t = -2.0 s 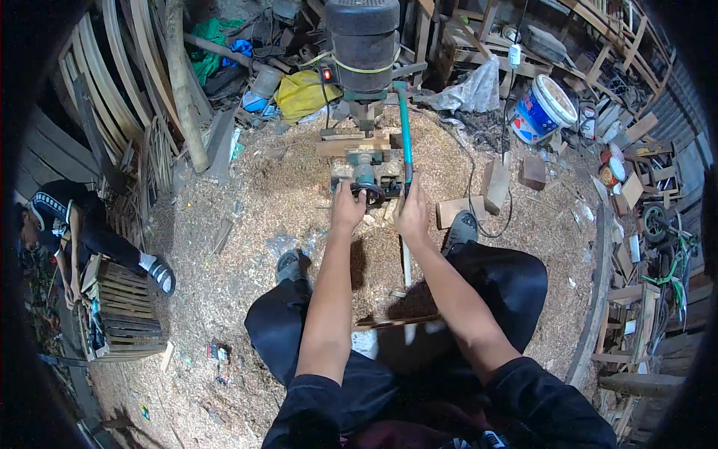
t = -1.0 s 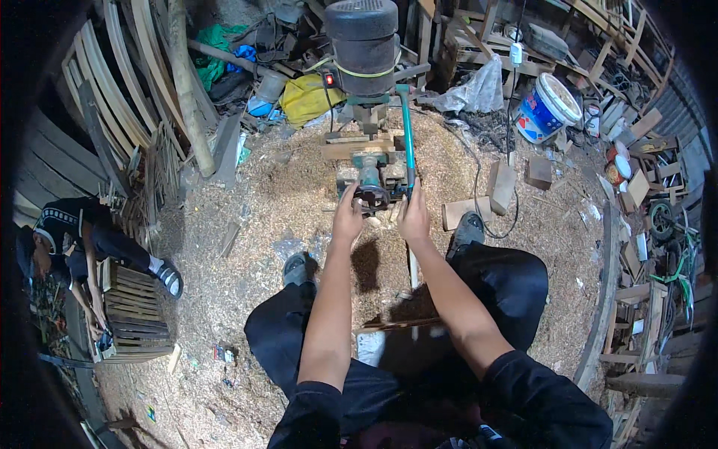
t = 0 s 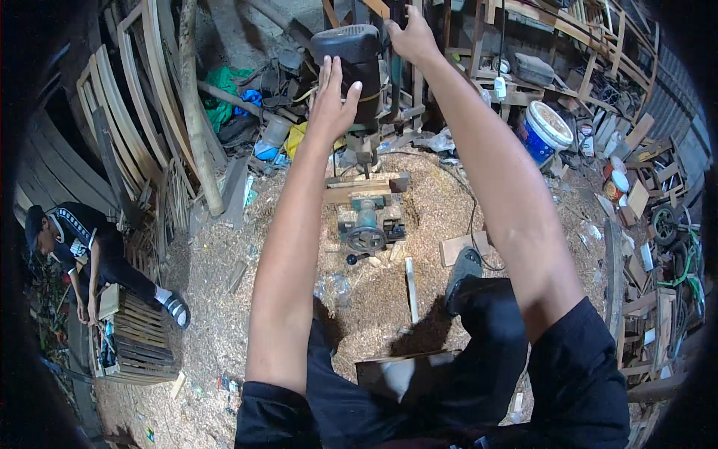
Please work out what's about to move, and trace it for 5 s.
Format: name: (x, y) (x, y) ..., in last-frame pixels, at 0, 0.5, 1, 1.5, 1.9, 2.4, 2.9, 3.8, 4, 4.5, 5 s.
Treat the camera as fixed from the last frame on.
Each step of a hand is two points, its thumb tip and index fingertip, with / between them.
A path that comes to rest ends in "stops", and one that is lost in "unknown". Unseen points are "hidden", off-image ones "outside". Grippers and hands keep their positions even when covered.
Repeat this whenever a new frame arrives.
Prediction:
teal feed lever with black grip: (397, 54) (393, 73) (393, 73) (393, 73) (393, 73) (393, 73) (395, 53) (398, 127) (391, 132) (403, 161) (403, 184)
dark cylindrical mortiser motor head: (355, 73) (353, 77) (353, 77) (353, 77) (353, 77) (353, 77) (355, 77) (353, 86) (354, 85) (356, 90) (358, 97)
left hand: (358, 82)/(333, 54) (356, 221)/(338, 202) (358, 253)/(341, 226) (348, 256)/(343, 226) (346, 258)/(342, 226) (345, 255)/(339, 226) (347, 98)/(331, 63) (347, 176)/(337, 148) (341, 194)/(334, 172) (360, 239)/(353, 218) (359, 238)/(353, 222)
right hand: (385, 15)/(399, 6) (391, 171)/(391, 160) (380, 246)/(379, 227) (382, 244)/(376, 220) (381, 245)/(377, 220) (378, 239)/(375, 221) (385, 29)/(410, 19) (397, 83)/(399, 129) (374, 111)/(387, 127) (405, 191)/(411, 174) (405, 233)/(416, 208)

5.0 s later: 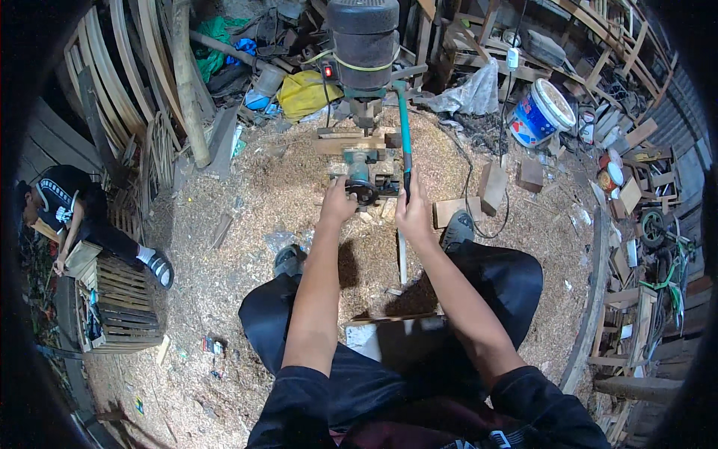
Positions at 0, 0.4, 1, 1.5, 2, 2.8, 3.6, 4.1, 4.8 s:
teal feed lever with black grip: (406, 138) (404, 140) (403, 140) (409, 101) (411, 13) (408, 25) (408, 25) outside (416, 27)
black lever with ball knob: (353, 214) (353, 214) (353, 214) (353, 214) (353, 214) (346, 212) (336, 215) stops
dark cylindrical mortiser motor head: (365, 46) (364, 49) (364, 49) (361, 37) (365, 23) (362, 24) (362, 24) (367, 21) (361, 28)
left hand: (353, 192)/(347, 174) (355, 186)/(347, 177) (351, 191)/(346, 177) (338, 132)/(330, 110) (370, 21)/outside (331, 208)/(325, 201) (320, 211)/(316, 206) (357, 9)/outside (354, 80)/(338, 50)
right hand: (404, 189)/(417, 165) (400, 198)/(412, 174) (399, 201)/(411, 177) (412, 119)/(407, 111) outside (373, 194)/(376, 187) (372, 190)/(372, 180) outside outside

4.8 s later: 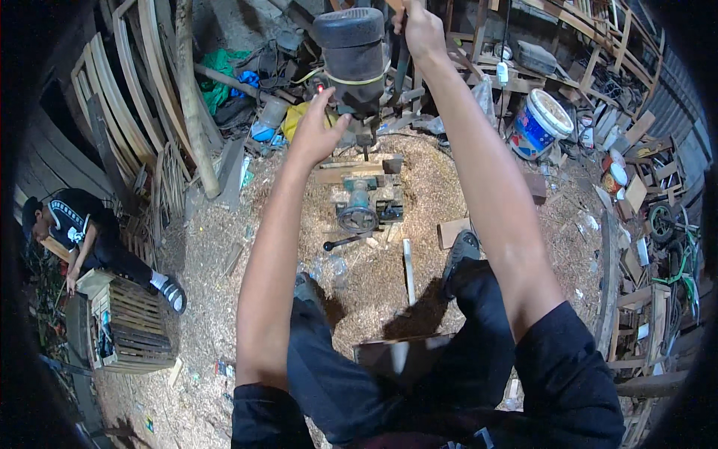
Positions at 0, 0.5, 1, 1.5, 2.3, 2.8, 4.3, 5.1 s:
teal feed lever with black grip: (403, 54) (414, 118) (394, 118) (404, 150) (404, 166) (403, 167) (393, 47) (393, 47)
left hand: (348, 112)/(331, 84) (336, 157)/(324, 139) (335, 173)/(327, 159) (352, 210)/(343, 196) (358, 213)/(350, 203) (359, 214)/(350, 205) (325, 144)/(311, 128) (325, 250)/(326, 248)
right hand: outside/(395, 18) (421, 87)/(404, 118) (400, 131)/(404, 127) (403, 193)/(415, 175) (402, 218)/(414, 196) (401, 220)/(414, 199) (403, 62)/(403, 50) (370, 217)/(373, 216)

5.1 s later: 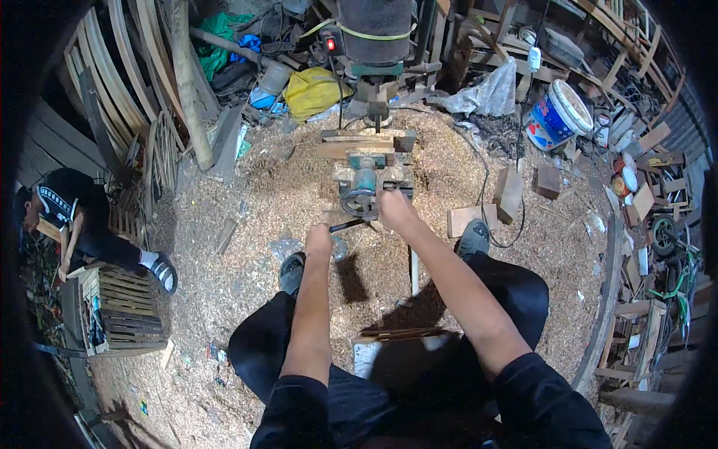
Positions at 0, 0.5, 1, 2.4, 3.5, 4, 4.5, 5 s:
teal feed lever with black grip: (422, 25) (422, 25) outside (449, 79) (431, 126) (424, 141) (421, 145) (420, 147)
black lever with ball knob: (342, 226) (343, 227) (348, 265) stops
dark cylindrical mortiser motor head: (375, 25) (375, 25) (378, 12) (375, 25) (377, 36) (378, 42) stops
left hand: (325, 232)/(326, 228) (325, 218)/(321, 207) (350, 22)/outside (346, 155)/(342, 130) (351, 206)/(346, 180) (360, 209)/(348, 180) (359, 204)/(353, 182) (355, 200)/(353, 182)
right hand: (379, 200)/(381, 199) (382, 186)/(382, 187) outside (469, 32)/(446, 57) (426, 162)/(438, 145) (421, 188)/(438, 160) (417, 198)/(432, 172) (416, 203)/(430, 177)

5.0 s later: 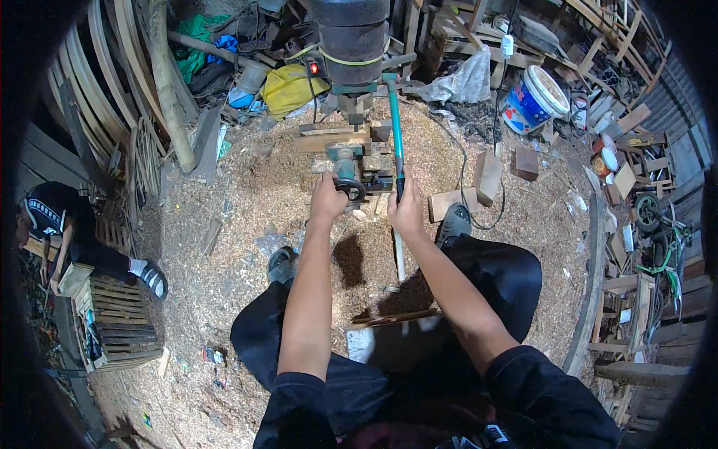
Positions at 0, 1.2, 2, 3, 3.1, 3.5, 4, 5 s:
teal feed lever with black grip: (397, 135) (402, 117) (393, 19) (393, 19) (393, 19) (393, 19) outside (412, 20)
black lever with ball knob: (336, 242) (336, 242) (336, 242) (322, 220) stops
dark cylindrical mortiser motor head: (352, 42) (353, 33) (349, 19) (349, 19) (349, 19) (349, 19) outside (359, 16)
left hand: (337, 190)/(334, 172) (333, 185)/(330, 168) (308, 170)/(304, 167) (312, 225)/(308, 223) (311, 224)/(306, 221) (297, 124)/(288, 113) outside (344, 117)/(323, 80)
right hand: (396, 189)/(409, 163) (404, 154)/(409, 134) (398, 68)/(393, 71) (350, 183)/(353, 181) (349, 183)/(353, 181) (386, 82)/(385, 80) outside outside

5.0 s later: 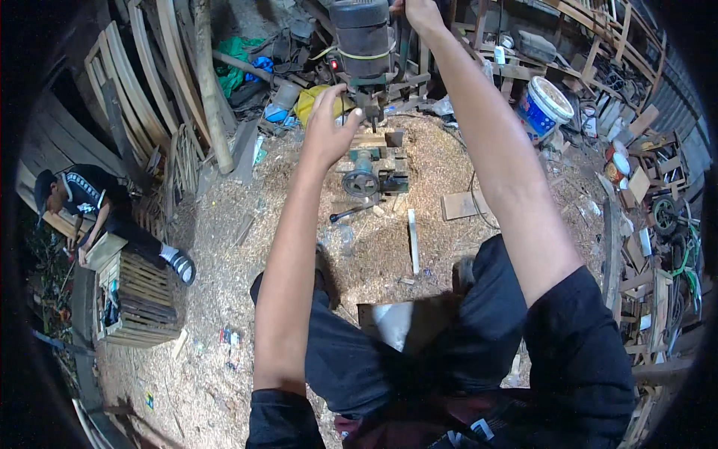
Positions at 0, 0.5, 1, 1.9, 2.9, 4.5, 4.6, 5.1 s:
teal feed lever with black grip: (404, 39) (406, 47) (400, 42) (394, 67) (409, 111) (400, 74) (409, 51) (400, 31)
left hand: (357, 107)/(342, 83) (330, 152)/(323, 133) (357, 164)/(351, 149) (358, 156)/(353, 141) (359, 166)/(353, 150) (353, 152)/(346, 141) (350, 152)/(343, 141) (349, 174)/(344, 161)
right hand: outside/(396, 5) (405, 5)/(397, 24) (407, 11)/(405, 29) (395, 45)/(402, 79) (409, 138)/(415, 127) (398, 62)/(398, 83) (404, 23)/(400, 39) (404, 16)/(410, 12)

